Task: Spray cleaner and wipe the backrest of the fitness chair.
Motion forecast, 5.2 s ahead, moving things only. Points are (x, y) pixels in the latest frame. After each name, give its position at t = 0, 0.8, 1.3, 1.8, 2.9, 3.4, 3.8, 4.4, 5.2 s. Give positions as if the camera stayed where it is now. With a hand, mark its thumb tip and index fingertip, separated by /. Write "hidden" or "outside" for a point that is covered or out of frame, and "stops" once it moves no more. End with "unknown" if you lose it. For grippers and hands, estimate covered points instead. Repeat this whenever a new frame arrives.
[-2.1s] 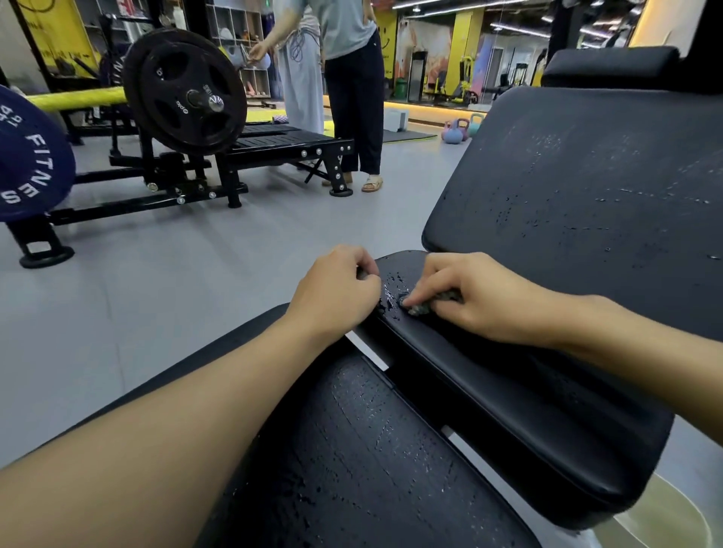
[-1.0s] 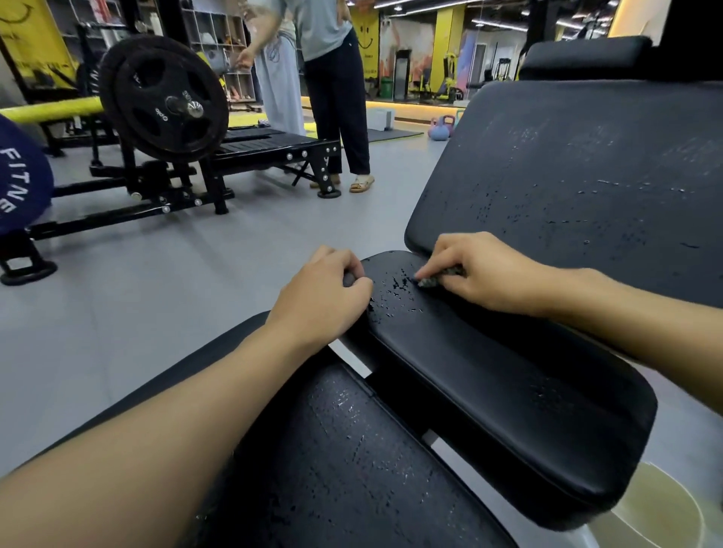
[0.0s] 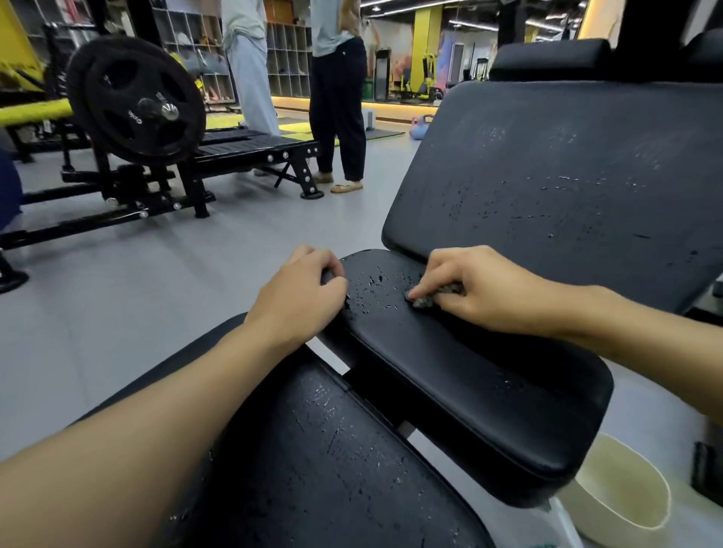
dark grey cleaning cloth: (430, 297) (392, 288) (402, 330) (404, 327) (464, 328) (443, 285) (470, 304) (471, 301) (489, 359)
left hand: (336, 282)/(343, 284) (336, 279)/(343, 282) (337, 276)/(344, 281) (355, 291)/(363, 290) (392, 310)/(383, 280) (391, 309)/(382, 279) (392, 308)/(382, 281) (443, 423)/(409, 301) (443, 416)/(406, 302)
right hand: (437, 292)/(407, 298) (400, 286)/(369, 295) (403, 327)/(367, 343) (413, 325)/(376, 337) (470, 326)/(437, 338) (443, 283)/(425, 286) (479, 298)/(450, 304) (485, 300)/(452, 306) (491, 358)/(453, 365)

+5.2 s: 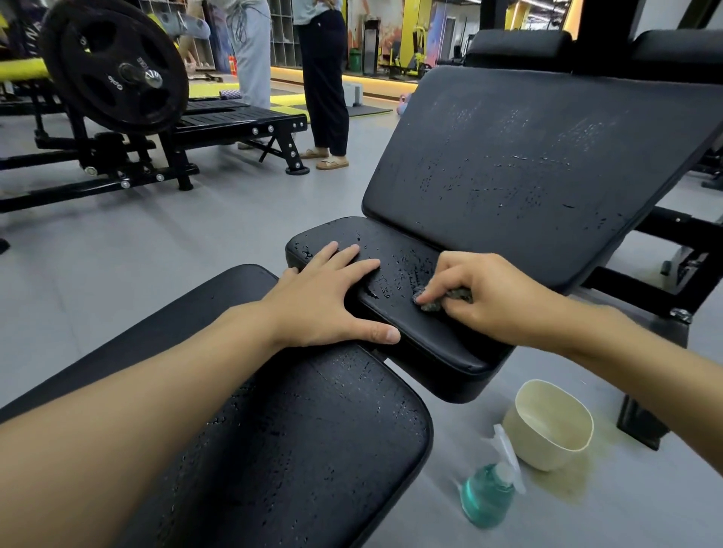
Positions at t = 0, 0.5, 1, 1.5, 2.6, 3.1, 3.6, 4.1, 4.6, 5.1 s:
dark grey cleaning cloth: (442, 299) (410, 291) (438, 321) (439, 307) (481, 301) (477, 283) (492, 311) (464, 323) (473, 321) (439, 313)
left hand: (402, 337)/(379, 258) (402, 337)/(379, 257) (402, 338)/(378, 257) (401, 336)/(380, 257) (415, 348)/(396, 269) (418, 347)/(410, 280) (426, 353)/(412, 285) (427, 351)/(413, 283) (425, 352)/(410, 282) (418, 348)/(399, 275)
right hand: (443, 299)/(413, 304) (418, 291)/(388, 297) (440, 318)/(407, 330) (446, 308)/(414, 313) (488, 302)/(457, 311) (490, 283)/(456, 286) (498, 314)/(465, 317) (476, 325)/(445, 316) (478, 320)/(456, 317) (445, 306)/(416, 299)

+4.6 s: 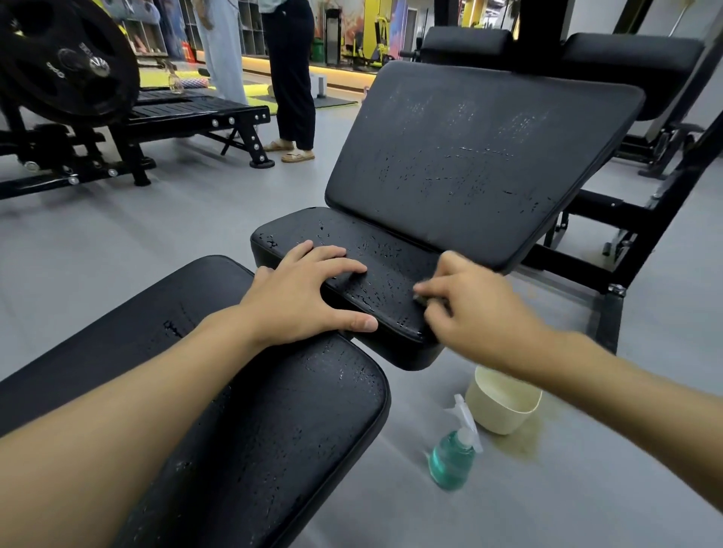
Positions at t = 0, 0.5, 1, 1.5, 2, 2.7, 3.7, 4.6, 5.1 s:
dark grey cleaning cloth: (425, 297) (396, 292) (374, 280) (341, 279) (324, 265) (332, 221) (302, 215) (574, 408) (536, 429)
left hand: (382, 325)/(370, 266) (375, 322)/(360, 260) (343, 310)/(308, 234) (327, 302)/(285, 241) (317, 295)/(278, 229) (319, 294)/(278, 244) (316, 294)/(260, 200) (522, 381)/(522, 370) (476, 430)/(469, 427)
right hand: (429, 295)/(411, 295) (400, 285)/(375, 280) (380, 274)/(356, 269) (346, 277)/(321, 274) (328, 257)/(305, 253) (336, 214)/(322, 217) (308, 208)/(294, 213) (555, 381)/(529, 380) (520, 405)/(504, 406)

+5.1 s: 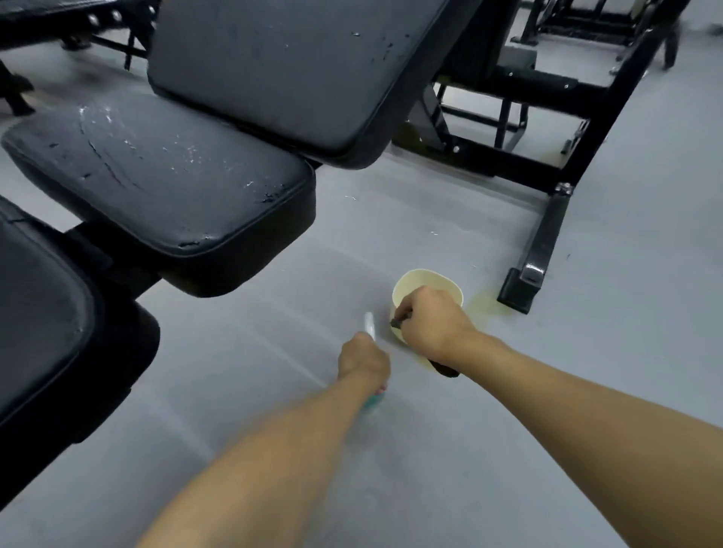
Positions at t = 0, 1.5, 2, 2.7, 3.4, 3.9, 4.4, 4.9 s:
dark grey cleaning cloth: (427, 345) outside outside outside (474, 234) (456, 209) outside outside
teal spray bottle with white nozzle: (371, 373) outside outside outside (396, 309) (384, 334) (419, 302) hidden
left hand: (375, 352)/(372, 349) outside outside outside (406, 282)/(394, 281) (401, 299)/(383, 292) (454, 63)/(460, 74) outside
right hand: (411, 321)/(397, 324) outside outside outside (455, 214)/(442, 208) (442, 188)/(430, 178) outside outside

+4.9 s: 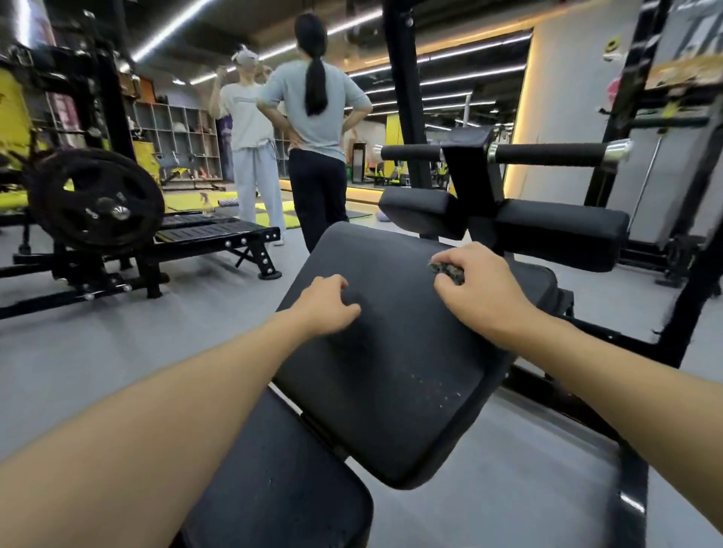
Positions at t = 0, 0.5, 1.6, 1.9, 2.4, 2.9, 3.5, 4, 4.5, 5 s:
dark grey cleaning cloth: (448, 271) (340, 234) (323, 260) (338, 245) (346, 257) (370, 237) (358, 266) (391, 239) (371, 275) (394, 262)
left hand: (358, 306)/(343, 283) (329, 289)/(307, 262) (321, 287)/(305, 262) (322, 287)/(305, 264) (352, 309)/(324, 271) (353, 312)/(322, 277) (353, 312)/(320, 274) (352, 309)/(324, 265) (378, 313)/(355, 261) (380, 318)/(357, 258)
right hand: (439, 274)/(427, 261) (339, 238)/(341, 233) (318, 257)/(316, 262) (335, 242)/(335, 245) (341, 255)/(339, 260) (370, 232)/(367, 235) (356, 262)/(351, 264) (391, 232)/(389, 234) (369, 274)/(364, 275) (392, 259)/(397, 261)

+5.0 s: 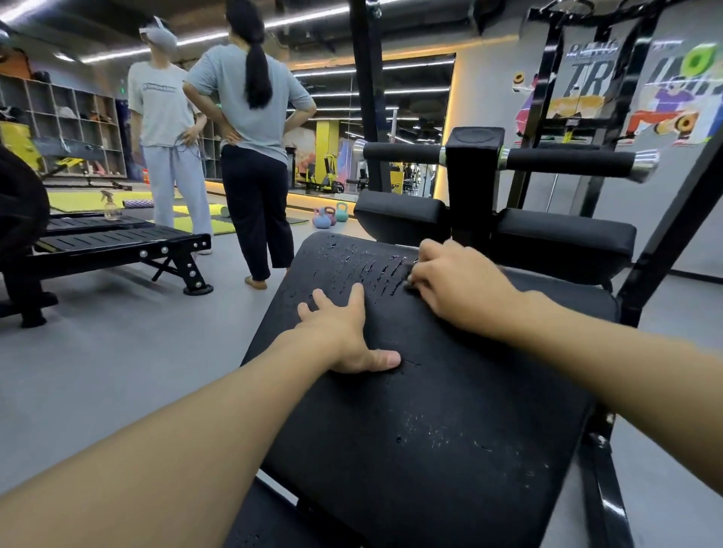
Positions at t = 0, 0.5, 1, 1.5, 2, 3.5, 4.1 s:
dark grey cleaning cloth: (412, 284) (447, 264) (441, 321) (501, 274) (504, 320) (524, 356) (472, 385)
left hand: (400, 357)/(356, 278) (395, 358)/(361, 287) (447, 367)/(375, 291) (443, 365)/(376, 291) (440, 364)/(376, 292) (400, 416)/(402, 314) (375, 409)/(365, 321)
right hand: (411, 280)/(412, 283) (452, 258)/(437, 260) (447, 328)/(434, 326) (513, 273)/(495, 270) (517, 331)/(502, 326) (547, 362)/(535, 355) (500, 405)/(479, 390)

